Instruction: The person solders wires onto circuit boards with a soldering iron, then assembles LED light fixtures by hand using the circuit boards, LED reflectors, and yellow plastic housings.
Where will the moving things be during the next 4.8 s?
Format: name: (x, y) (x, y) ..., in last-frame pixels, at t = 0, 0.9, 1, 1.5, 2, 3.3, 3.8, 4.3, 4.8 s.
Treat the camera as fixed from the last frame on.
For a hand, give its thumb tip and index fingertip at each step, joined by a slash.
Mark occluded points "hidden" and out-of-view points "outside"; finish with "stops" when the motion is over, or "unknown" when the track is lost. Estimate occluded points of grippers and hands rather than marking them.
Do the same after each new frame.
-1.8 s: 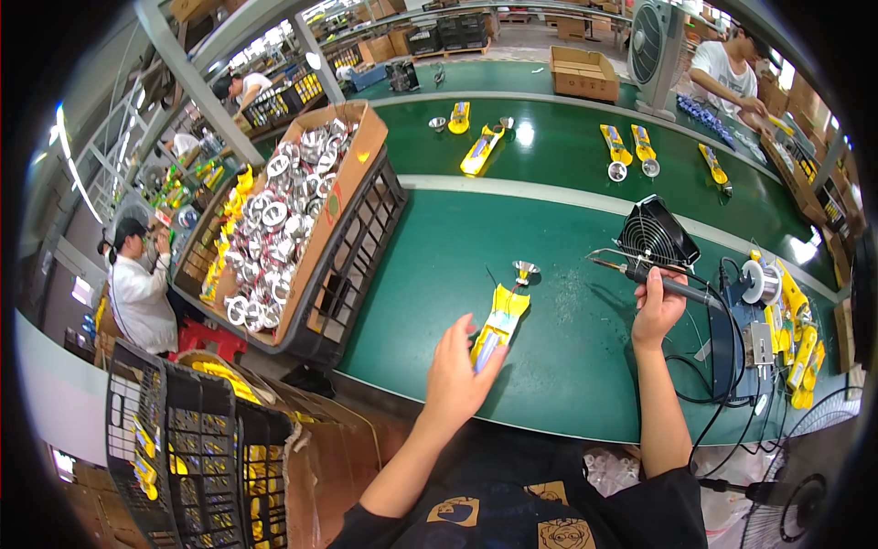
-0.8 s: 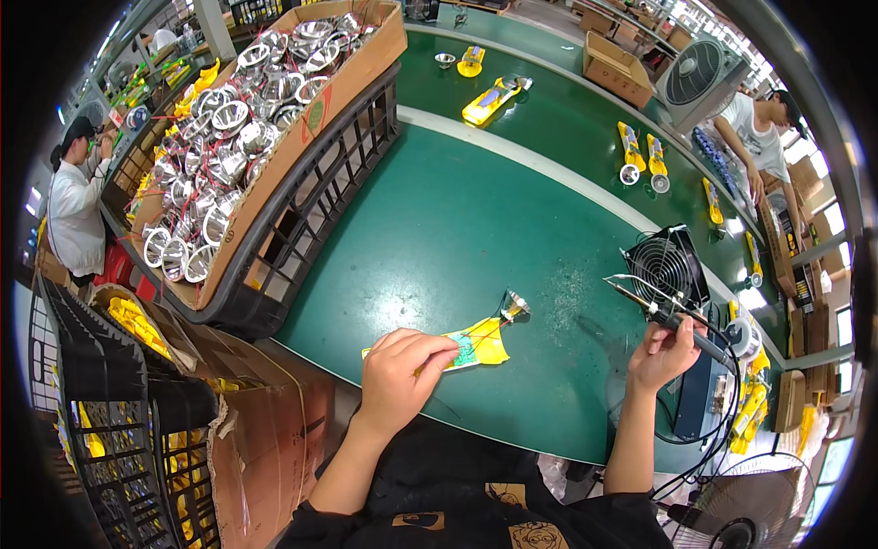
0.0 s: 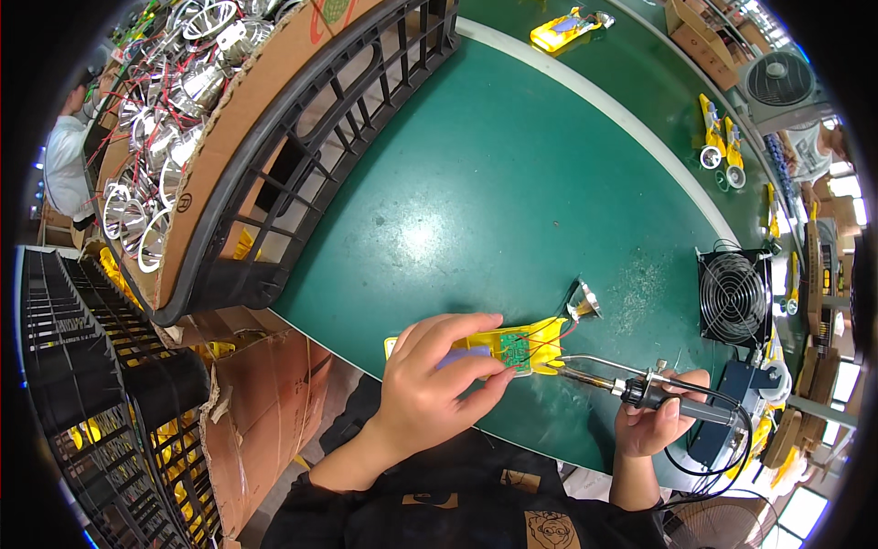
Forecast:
soldering iron with solder feed tube: (652, 395) (624, 396) (623, 395) (621, 393) (622, 392) (661, 378) (655, 386) (653, 388) (626, 392)
right hand: (675, 401)/(672, 382) (643, 403)/(648, 381) (641, 402)/(646, 381) (639, 398)/(647, 377) (641, 397)/(647, 375) (681, 378)/(686, 368) (672, 385)/(679, 377) (674, 388)/(678, 375) (646, 395)/(650, 378)

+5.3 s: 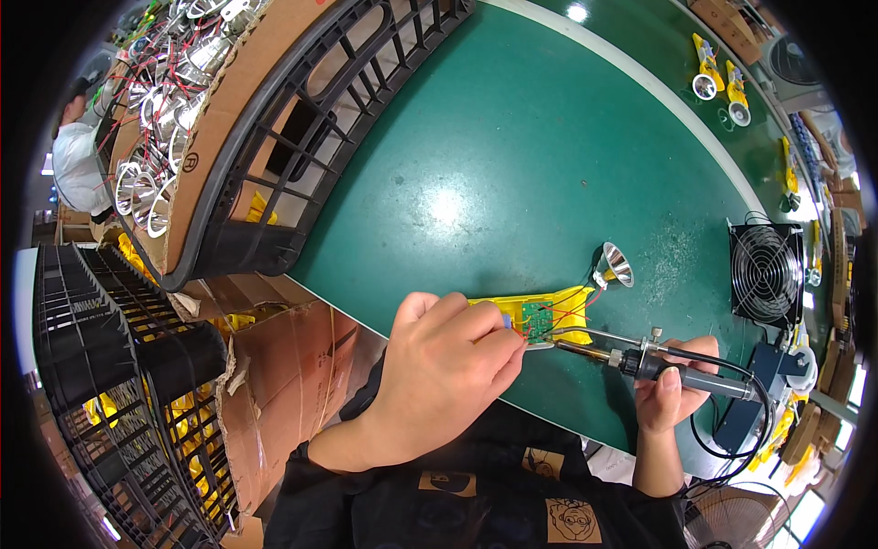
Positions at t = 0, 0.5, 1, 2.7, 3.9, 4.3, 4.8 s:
soldering iron with solder feed tube: (650, 365) (650, 366) (648, 365) (648, 374) (652, 373) (683, 359) (681, 356)
right hand: (669, 372)/(676, 352) (670, 372)/(675, 353) (667, 373)/(675, 352) (661, 388)/(676, 362) (671, 382)/(680, 360) (712, 364)/(713, 350) (701, 357)/(704, 344)

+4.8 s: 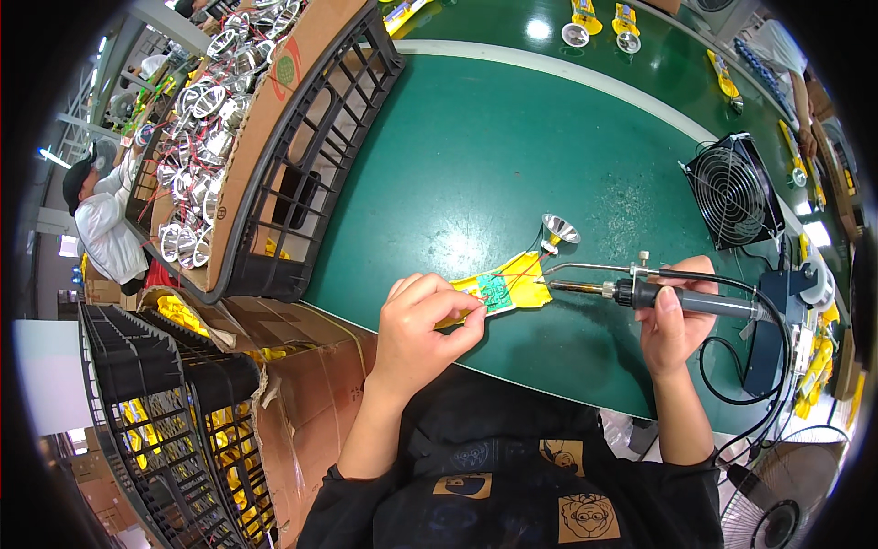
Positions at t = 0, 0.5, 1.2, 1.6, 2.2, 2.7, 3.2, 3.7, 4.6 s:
soldering iron with solder feed tube: (648, 294) (682, 277) (671, 291) (678, 282) (686, 270) (709, 238) (715, 228) (728, 245) (674, 315)
yellow lamp housing with circuit board and reflector: (480, 294) (474, 289) (476, 21) (463, 14) stops
yellow lamp housing with circuit board and reflector: hidden outside outside outside outside (491, 232) (499, 251) (487, 290) (481, 301)
left hand: (471, 310)/(468, 307) (460, 313)/(450, 269) (487, 6)/(451, 6) outside (441, 1)/outside (489, 200)/(516, 204) (501, 275)/(468, 221) (472, 307)/(482, 272) (494, 311)/(488, 303)
right hand: (666, 287)/(670, 276) (706, 274)/(702, 265) (667, 298)/(669, 290) (678, 259)/(670, 259) (691, 274)/(691, 275) (700, 226)/(704, 226) (715, 214)/(715, 215) (730, 232)/(735, 234) (700, 318)/(704, 302)

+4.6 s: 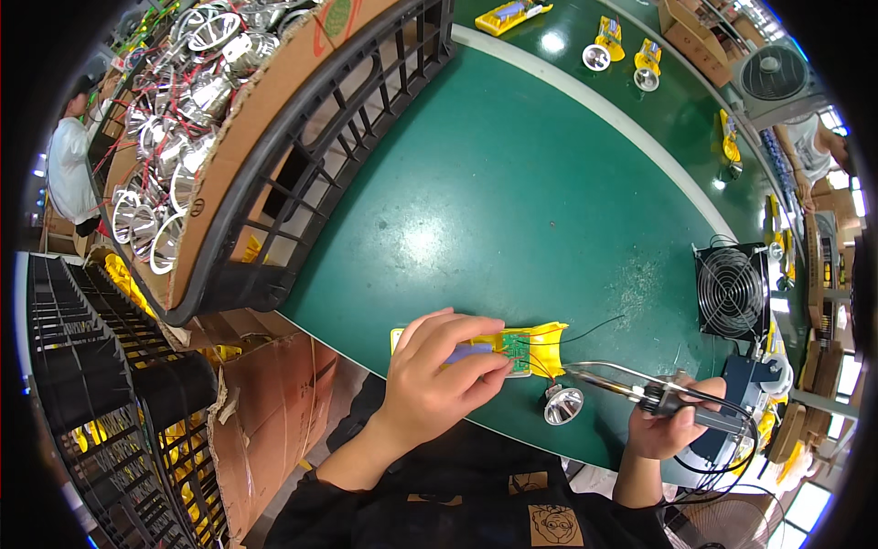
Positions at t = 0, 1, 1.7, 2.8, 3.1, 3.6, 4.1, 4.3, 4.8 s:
soldering iron with solder feed tube: (664, 401) (622, 389) (627, 390) (730, 354) (729, 354) (722, 358) (682, 383) (647, 392) (625, 392)
left hand: (495, 364)/(495, 359) (491, 366)/(486, 362) (487, 364)/(489, 362) (379, 353)/(377, 350) (385, 406)/(393, 381) (452, 374)/(454, 370) (476, 371)/(480, 368) (481, 373)/(485, 373) (475, 374)/(485, 374)
right hand: (688, 411)/(690, 392) (633, 393)/(643, 377) (642, 394)/(647, 378) (749, 363)/(742, 363) (750, 367)/(742, 364) (742, 370)/(734, 362) (711, 388)/(706, 377) (664, 399)/(666, 379) (641, 395)/(647, 377)

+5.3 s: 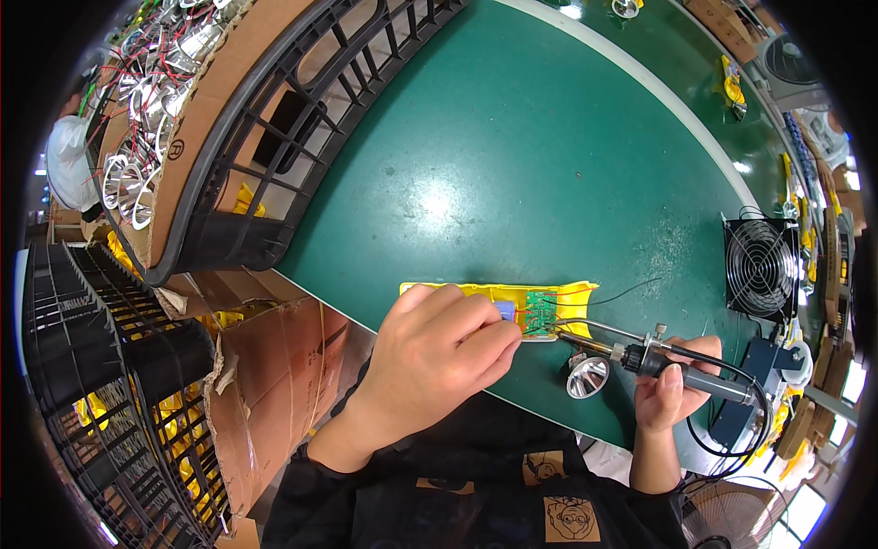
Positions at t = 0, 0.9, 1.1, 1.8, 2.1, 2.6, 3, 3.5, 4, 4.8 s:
soldering iron with solder feed tube: (656, 362) (690, 357) (696, 357) (747, 340) (738, 327) (716, 325) (721, 316) (764, 320) (759, 320) (755, 307)
yellow lamp housing with circuit board and reflector: (498, 312) (497, 307) (496, 304) (517, 223) (613, 33) outside stops
yellow lamp housing with circuit board and reflector: outside outside outside outside outside outside outside (652, 181) (622, 335) (580, 370)
left hand: (494, 338)/(502, 336) (497, 335)/(498, 328) (492, 332)/(497, 326) (502, 249)/(508, 204) (631, 51)/(600, 29) outside outside (550, 158)/(593, 129) (528, 281)/(575, 263) (519, 292)/(557, 314)
right hand: (671, 369)/(679, 351) (717, 368)/(714, 349) (718, 367)/(718, 349) (767, 350)/(761, 341) (754, 332)/(746, 325) (730, 334)/(719, 326) (733, 322)/(727, 317) (773, 334)/(769, 329) (774, 321)/(767, 316) (766, 308)/(763, 304)

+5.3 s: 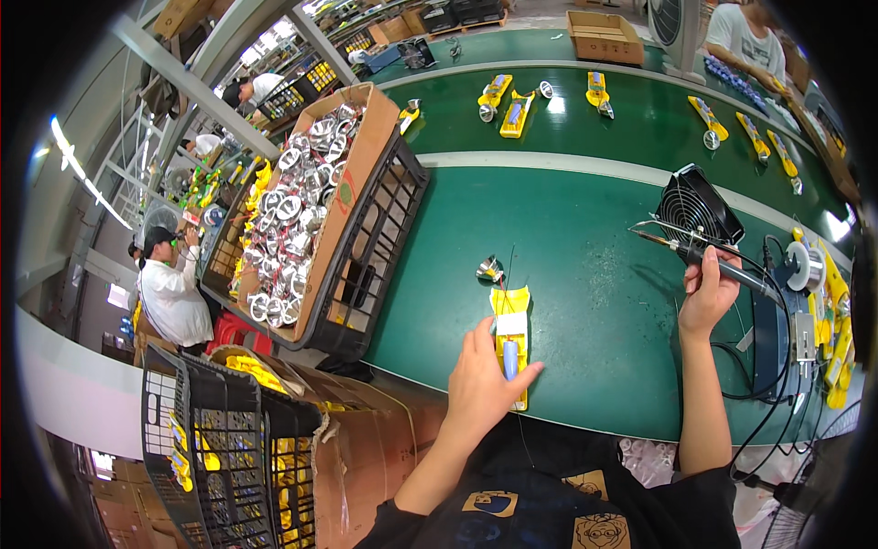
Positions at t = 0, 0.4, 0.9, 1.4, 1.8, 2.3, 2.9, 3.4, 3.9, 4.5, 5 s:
soldering iron with solder feed tube: (700, 257) (698, 258) (699, 271) (649, 341) (620, 354) (616, 357) (613, 356) (612, 355) (626, 346) (608, 349) (606, 350)
yellow lamp housing with circuit board and reflector: (510, 346) (517, 358) (509, 361) (505, 362) (504, 363) (505, 364) (505, 364) (507, 363) (506, 363) (502, 362) hidden
left hand: (526, 363)/(488, 319) (505, 376)/(515, 350) (517, 371)/(517, 365) (514, 375)/(511, 367) (520, 374)/(518, 368) (519, 372)/(516, 370) (521, 370)/(519, 368) (521, 370)/(519, 369) (520, 369)/(518, 368) (518, 366)/(515, 362) unknown
right hand: (712, 246)/(710, 250) (706, 246)/(708, 249) (716, 261)/(711, 263) (662, 339)/(673, 322) (621, 354)/(640, 340) (616, 359)/(627, 343) (613, 357)/(626, 344) (613, 360)/(625, 344) (632, 342)/(648, 330) (613, 347)/(625, 336) (610, 350)/(619, 341)

